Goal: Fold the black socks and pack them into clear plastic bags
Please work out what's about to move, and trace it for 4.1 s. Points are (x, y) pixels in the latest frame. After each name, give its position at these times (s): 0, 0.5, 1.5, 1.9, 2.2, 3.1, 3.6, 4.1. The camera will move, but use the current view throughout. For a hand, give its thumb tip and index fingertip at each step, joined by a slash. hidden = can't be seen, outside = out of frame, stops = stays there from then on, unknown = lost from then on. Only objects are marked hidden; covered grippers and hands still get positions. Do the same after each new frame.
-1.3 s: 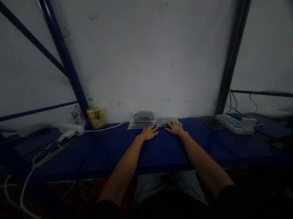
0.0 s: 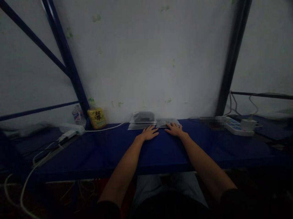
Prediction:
clear plastic zip bag: (167, 123) (167, 123) (167, 123) (168, 128) (171, 127) (152, 128) (159, 128) (166, 125)
right hand: (165, 129)/(167, 124) (165, 129)/(166, 124) (165, 129)/(166, 125) (166, 124)/(171, 127) (171, 116)/(173, 120) (167, 129)/(166, 130) (169, 126)/(167, 128) (179, 120)/(180, 124)

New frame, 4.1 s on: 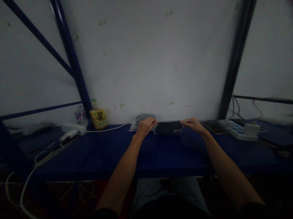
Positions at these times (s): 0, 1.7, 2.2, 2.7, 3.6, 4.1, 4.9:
black fabric garment: (168, 128) (174, 122) (171, 120) (149, 151) (155, 152) (162, 152) (159, 152)
left hand: (157, 123)/(156, 123) (163, 133)/(166, 129) (164, 128)/(166, 141) unknown
right hand: (181, 123)/(181, 127) (181, 117)/(179, 115) (178, 115)/(176, 114) (155, 146)/(146, 141) (167, 150)/(161, 147) (196, 146)/(189, 143) (178, 156)/(171, 152)

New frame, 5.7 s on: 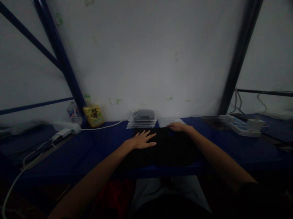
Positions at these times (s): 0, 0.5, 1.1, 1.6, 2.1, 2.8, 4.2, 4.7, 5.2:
clear plastic zip bag: (143, 114) (144, 114) (148, 118) (147, 120) (150, 118) (151, 119) hidden (171, 122) (171, 122)
black fabric garment: hidden hidden hidden hidden (150, 118) (152, 117) (176, 108) (155, 109) (138, 147)
left hand: (155, 145)/(156, 135) (146, 121)/(151, 117) (152, 121)/(154, 117) (155, 121)/(154, 121) (139, 117)/(139, 116) (143, 117)/(143, 116) unknown
right hand: (172, 128)/(167, 128) (160, 130)/(159, 131) (158, 119)/(155, 117) (157, 121)/(157, 122) (166, 116)/(166, 119) (159, 119)/(160, 114) (182, 104)/(181, 106) (165, 118)/(161, 114) (142, 137)/(135, 134)

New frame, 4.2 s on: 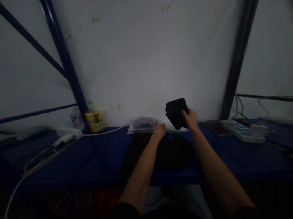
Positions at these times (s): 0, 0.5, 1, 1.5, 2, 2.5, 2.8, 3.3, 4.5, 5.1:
black fabric garment: (176, 113) (155, 115) (130, 157) (134, 158) (131, 158) (138, 157) (144, 156) (145, 153) (148, 152) (159, 154)
right hand: (182, 110)/(182, 111) (165, 124)/(160, 119) (142, 143)/(135, 140) (154, 143)/(144, 141) (162, 140)/(153, 138) (176, 152)/(163, 152) (187, 151)/(170, 149) (161, 157)/(156, 151) (166, 139)/(161, 136) (159, 132)/(157, 131)

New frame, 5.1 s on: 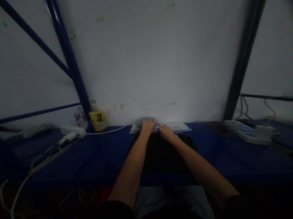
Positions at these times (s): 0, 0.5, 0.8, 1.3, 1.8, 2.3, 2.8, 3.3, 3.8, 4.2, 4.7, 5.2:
clear plastic zip bag: (146, 122) (150, 123) (152, 125) (160, 122) (167, 123) (163, 126) (167, 126) (165, 125) (174, 127) stops
black fabric garment: hidden hidden hidden (160, 122) (166, 122) (163, 125) (171, 123) (178, 121) (150, 129) (144, 150) (146, 155) (158, 154)
left hand: (152, 128)/(156, 122) (157, 125)/(159, 122) (161, 125)/(161, 125) (152, 122)/(152, 123) (157, 122)/(156, 122) (160, 123)/(160, 122) (158, 124)/(161, 123) (162, 126)/(163, 119) (143, 122)/(154, 127) (135, 153)/(134, 143) (139, 158)/(142, 149) (135, 159)/(137, 157)
right hand: (162, 131)/(160, 130) (163, 123)/(160, 122) (162, 124)/(161, 124) (173, 121)/(172, 120) (180, 120)/(178, 117) (169, 125)/(164, 121) (174, 122)/(169, 120) (180, 114)/(180, 115) (163, 135)/(154, 133) (158, 154)/(150, 156) (149, 149)/(145, 151) (187, 151)/(183, 152)

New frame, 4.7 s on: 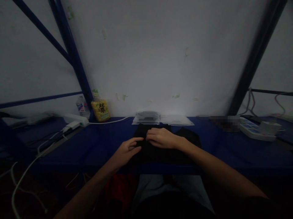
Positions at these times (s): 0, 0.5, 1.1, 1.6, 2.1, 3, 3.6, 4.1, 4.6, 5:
black fabric garment: (149, 146) (160, 145) (164, 145) (159, 143) (157, 138) (160, 144) stops
clear bag with black garment: (147, 116) (147, 116) (147, 116) (147, 116) (147, 116) (149, 117) (150, 117) (152, 119) (155, 119) (160, 116)
left hand: (142, 148)/(144, 140) (138, 149)/(139, 147) (133, 153)/(136, 143) (131, 149)/(133, 149) (141, 117)/(141, 118) unknown
right hand: (152, 140)/(148, 142) (189, 144)/(185, 144) (202, 140)/(198, 131) (183, 140)/(176, 133) (173, 122)/(170, 121) (160, 122)/(160, 121) (166, 122)/(168, 119) (166, 119)/(166, 114) (163, 120)/(161, 118) (167, 116)/(165, 115)

